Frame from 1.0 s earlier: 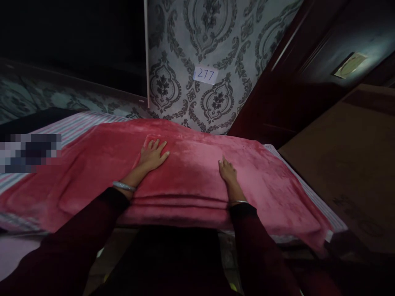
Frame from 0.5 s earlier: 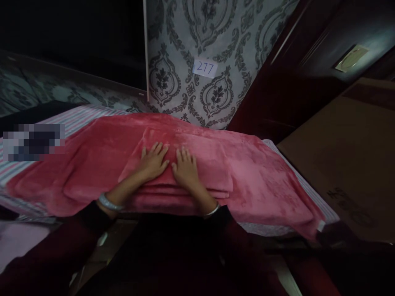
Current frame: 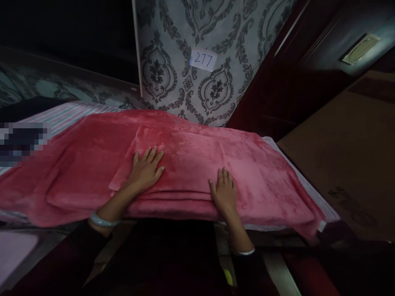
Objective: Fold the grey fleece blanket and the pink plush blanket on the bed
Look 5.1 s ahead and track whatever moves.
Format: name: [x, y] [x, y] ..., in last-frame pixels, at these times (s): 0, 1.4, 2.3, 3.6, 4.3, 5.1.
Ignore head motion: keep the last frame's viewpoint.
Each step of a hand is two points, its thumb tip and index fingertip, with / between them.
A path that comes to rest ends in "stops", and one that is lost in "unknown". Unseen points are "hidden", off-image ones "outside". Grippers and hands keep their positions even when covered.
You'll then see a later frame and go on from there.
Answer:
left hand: [161, 166]/[163, 152] [154, 140]/[156, 134] [148, 160]/[151, 150] [150, 160]/[151, 150] [157, 139]/[158, 133] [145, 143]/[149, 132]
right hand: [210, 180]/[218, 170] [201, 143]/[202, 141] [149, 171]/[152, 156] [211, 174]/[214, 164] [156, 188]/[150, 173] [150, 144]/[147, 135]

